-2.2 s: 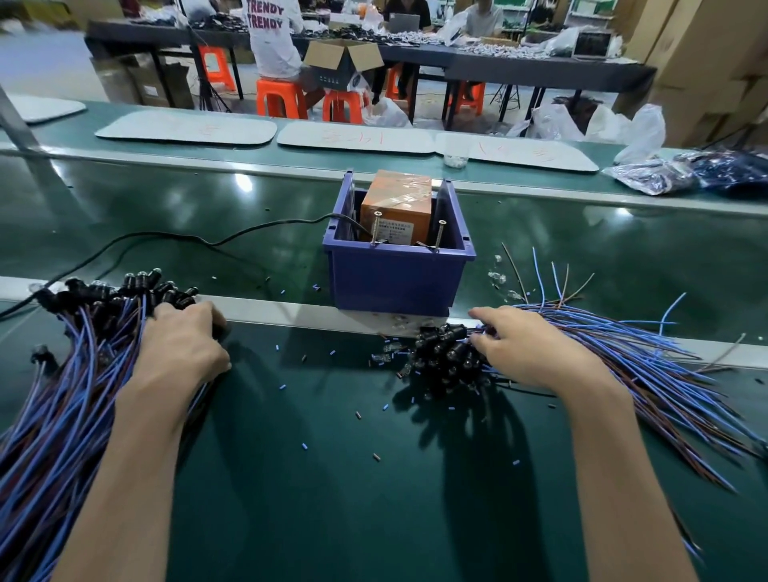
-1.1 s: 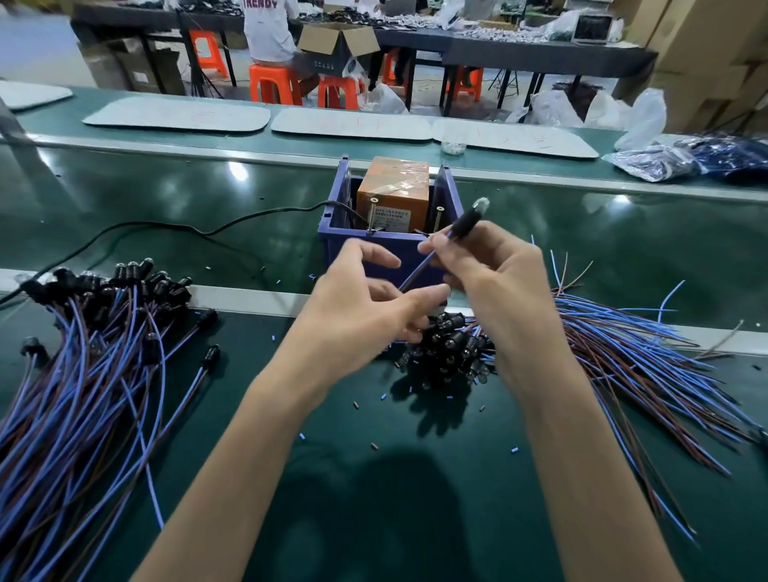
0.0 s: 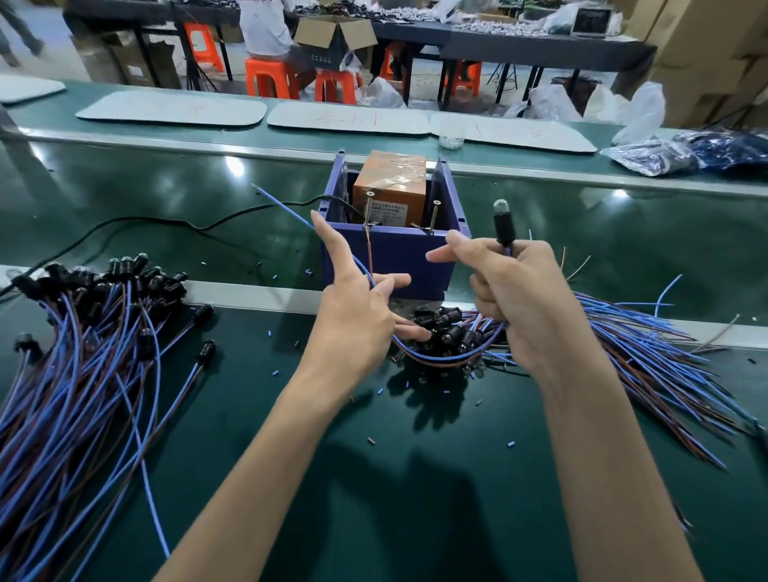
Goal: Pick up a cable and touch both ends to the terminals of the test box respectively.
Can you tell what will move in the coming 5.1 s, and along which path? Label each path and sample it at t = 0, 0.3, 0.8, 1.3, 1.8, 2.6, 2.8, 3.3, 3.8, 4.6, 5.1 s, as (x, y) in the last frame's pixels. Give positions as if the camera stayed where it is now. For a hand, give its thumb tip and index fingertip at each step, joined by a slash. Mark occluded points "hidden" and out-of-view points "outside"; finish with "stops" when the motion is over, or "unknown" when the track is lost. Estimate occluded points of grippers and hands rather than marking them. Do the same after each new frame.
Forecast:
blue and brown cable with bulb socket: (420, 358) (417, 377) (424, 372) (438, 353) (423, 374) (433, 380) (432, 374) (432, 378) (434, 379) (447, 380) (449, 380)
left hand: (384, 274)/(308, 201) (400, 284)/(386, 205) (405, 292)/(371, 189) (363, 249)/(379, 240) (384, 285)/(421, 287) (349, 259)/(355, 245) (340, 262)/(350, 229) (355, 271)/(357, 228) (352, 276)/(360, 235) (355, 279)/(370, 240) (362, 280)/(371, 243)
right hand: (447, 231)/(431, 258) (402, 269)/(397, 285) (411, 269)/(412, 282) (462, 247)/(454, 227) (391, 244)/(413, 274) (432, 258)/(415, 231) (459, 255)/(434, 237) (456, 268)/(444, 256) (454, 266)/(443, 247) (455, 265)/(439, 242) (453, 266)/(449, 255)

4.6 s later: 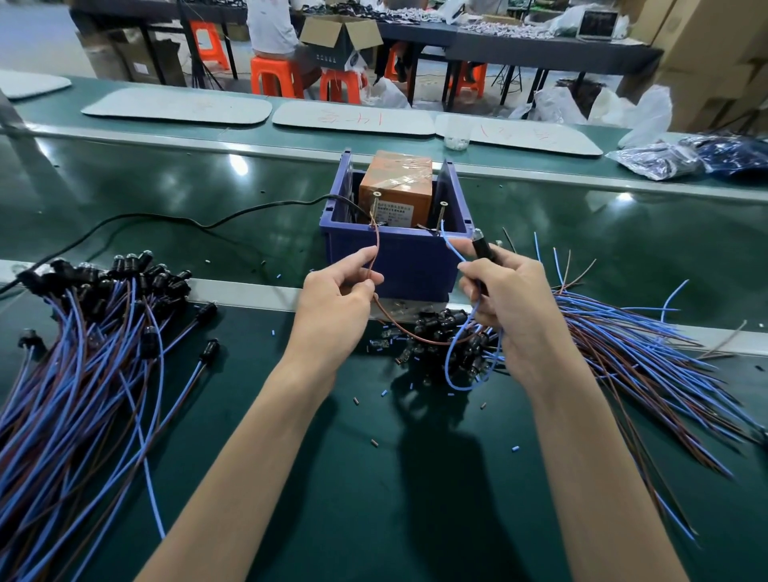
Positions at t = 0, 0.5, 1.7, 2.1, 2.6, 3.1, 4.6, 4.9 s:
blue and brown cable with bulb socket: (452, 382) (454, 382) (525, 254) (522, 248) (586, 318) hidden hidden hidden
blue and brown cable with bulb socket: (145, 451) (145, 451) (191, 384) (188, 388) (207, 390) (245, 402) (431, 404) (438, 408)
left hand: (361, 279)/(376, 241) (368, 280)/(377, 243) (251, 350)/(231, 319) (241, 357)/(227, 328) (258, 338)/(260, 320) (439, 261)/(440, 229) (416, 304)/(419, 264) (411, 292)/(433, 252)
right hand: (462, 267)/(446, 243) (460, 268)/(456, 256) (591, 195)/(579, 176) (534, 236)/(531, 202) (487, 301)/(451, 273) (417, 274)/(406, 280) (407, 278)/(408, 284) (408, 275)/(412, 287)

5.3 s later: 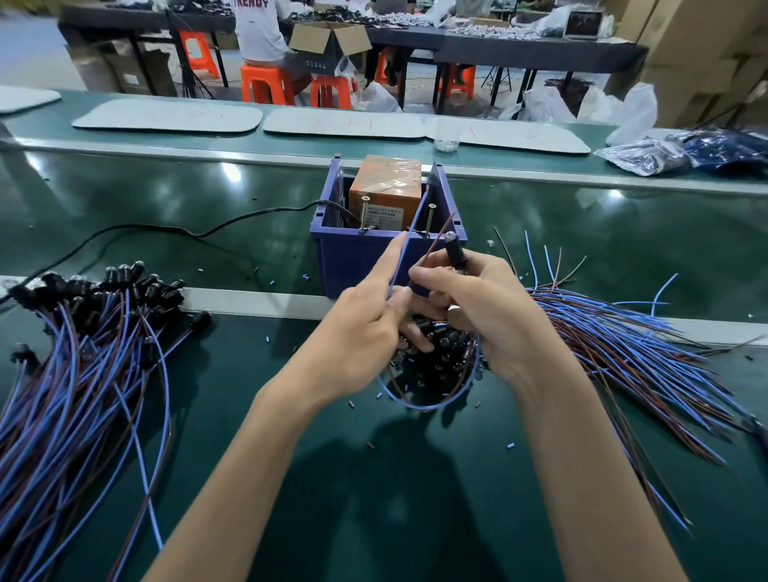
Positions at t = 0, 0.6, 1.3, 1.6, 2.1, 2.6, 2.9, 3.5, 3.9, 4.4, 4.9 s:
blue and brown cable with bulb socket: (420, 407) (415, 369) (411, 345) (413, 339) (414, 348) (416, 356) (413, 358) (412, 359) (414, 359) (415, 362) (415, 366)
left hand: (406, 289)/(411, 224) (347, 255)/(340, 226) (315, 250)/(315, 228) (315, 254)/(317, 234) (327, 277)/(325, 224) (322, 286)/(347, 250) (321, 284)/(352, 254) (323, 281)/(359, 260) (327, 282)/(365, 262) stops
right hand: (409, 271)/(417, 271) (446, 255)/(441, 249) (458, 251)/(444, 235) (464, 249)/(460, 231) (479, 259)/(468, 237) (468, 263)/(454, 238) (461, 262)/(446, 239) (464, 262)/(446, 243) (462, 262)/(444, 245) (460, 262)/(442, 246) (452, 261)/(434, 246)

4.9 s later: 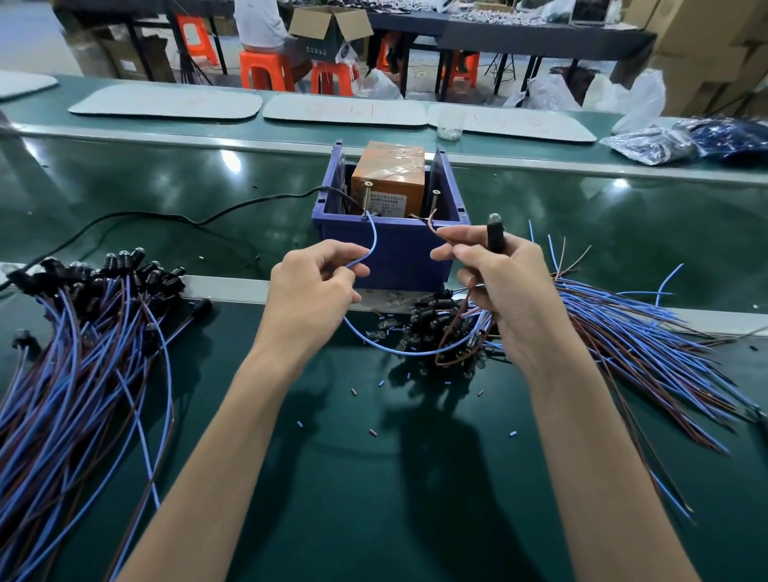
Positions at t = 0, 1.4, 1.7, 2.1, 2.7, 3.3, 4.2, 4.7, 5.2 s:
blue and brown cable with bulb socket: (418, 354) (420, 345) (420, 358) (424, 367) (403, 330) (611, 217) (573, 304) hidden hidden
blue and brown cable with bulb socket: hidden hidden hidden hidden hidden hidden hidden (254, 339) (329, 365)
left hand: (334, 271)/(370, 251) (312, 250)/(331, 226) (334, 264)/(368, 240) (350, 276)/(391, 252) (313, 259)/(330, 251) (255, 295)/(248, 302) (240, 300)/(232, 314) (346, 238)/(351, 252) (404, 236)/(408, 210)
right hand: (456, 249)/(438, 233) (459, 249)/(439, 234) (458, 249)/(439, 234) (455, 251)/(443, 239) (480, 203)/(449, 253) (599, 194)/(602, 171) (475, 288)/(451, 277) (412, 269)/(395, 250) (413, 244)/(404, 231)

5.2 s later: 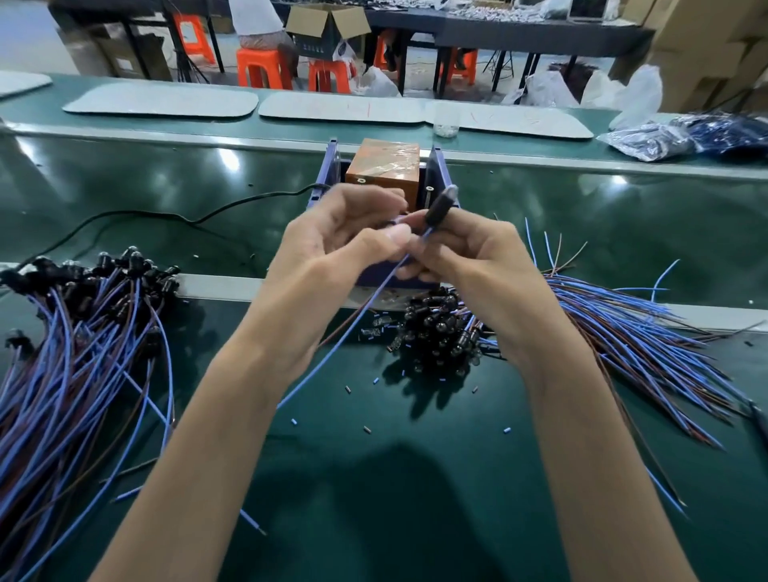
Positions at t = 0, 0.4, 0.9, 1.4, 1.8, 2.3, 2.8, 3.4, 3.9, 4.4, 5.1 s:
blue and brown cable with bulb socket: (322, 362) (364, 236) (368, 256) (447, 369) (440, 377) (435, 387) (431, 361) (433, 361) (429, 353) (429, 349) (430, 357)
left hand: (395, 232)/(399, 206) (343, 208)/(290, 195) (309, 207)/(330, 192) (427, 317)/(447, 330) (386, 260)/(381, 248) (394, 241)/(409, 242) (351, 237)/(333, 223) (333, 260)/(341, 232) (362, 275)/(344, 227) (350, 262)/(348, 237) (346, 272)/(363, 246)
right hand: (405, 240)/(396, 227) (464, 181)/(441, 203) (487, 187)/(470, 209) (409, 250)/(409, 268) (398, 257)/(397, 272) (383, 272)/(377, 277) (455, 230)/(453, 218) (460, 242)/(447, 235) (460, 240)/(445, 234) (463, 239)/(444, 232) (457, 244)/(435, 234)

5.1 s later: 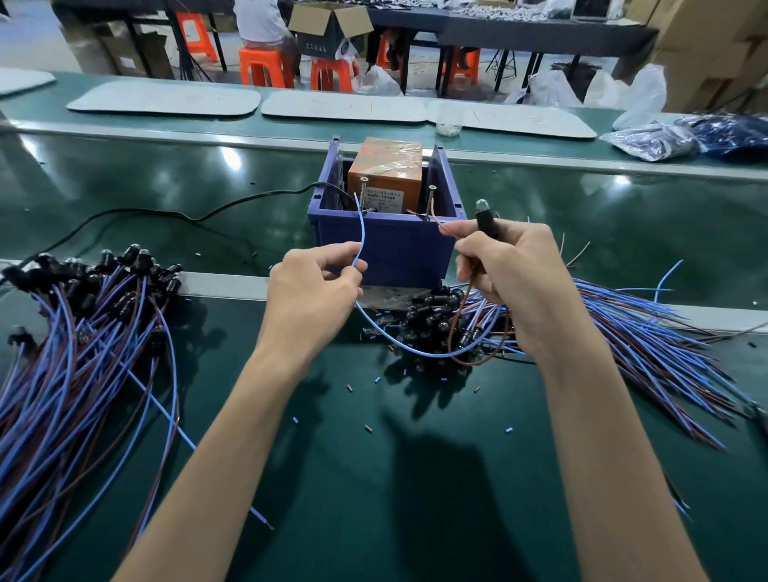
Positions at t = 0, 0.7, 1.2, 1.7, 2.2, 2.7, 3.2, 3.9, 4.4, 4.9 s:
blue and brown cable with bulb socket: (432, 355) (434, 362) (434, 363) (434, 365) (401, 361) (588, 199) (573, 305) hidden hidden hidden
blue and brown cable with bulb socket: (164, 413) (164, 413) (164, 413) (164, 413) (164, 413) (164, 413) (164, 413) (204, 405) (229, 400) (273, 368)
left hand: (348, 270)/(365, 244) (366, 268)/(388, 252) (364, 270)/(384, 255) (365, 271)/(381, 253) (322, 298)/(348, 307) (322, 349)/(305, 355) (328, 350)/(315, 353) (314, 299)/(316, 312) (323, 296)/(331, 308) (263, 287)/(264, 297)
right hand: (459, 243)/(438, 232) (461, 242)/(455, 260) (460, 241)/(457, 262) (460, 246)/(456, 263) (452, 207)/(437, 231) (570, 163)/(569, 141) (476, 317)/(457, 306) (213, 478)/(224, 458) (270, 427)/(276, 410) (409, 400)/(402, 398)

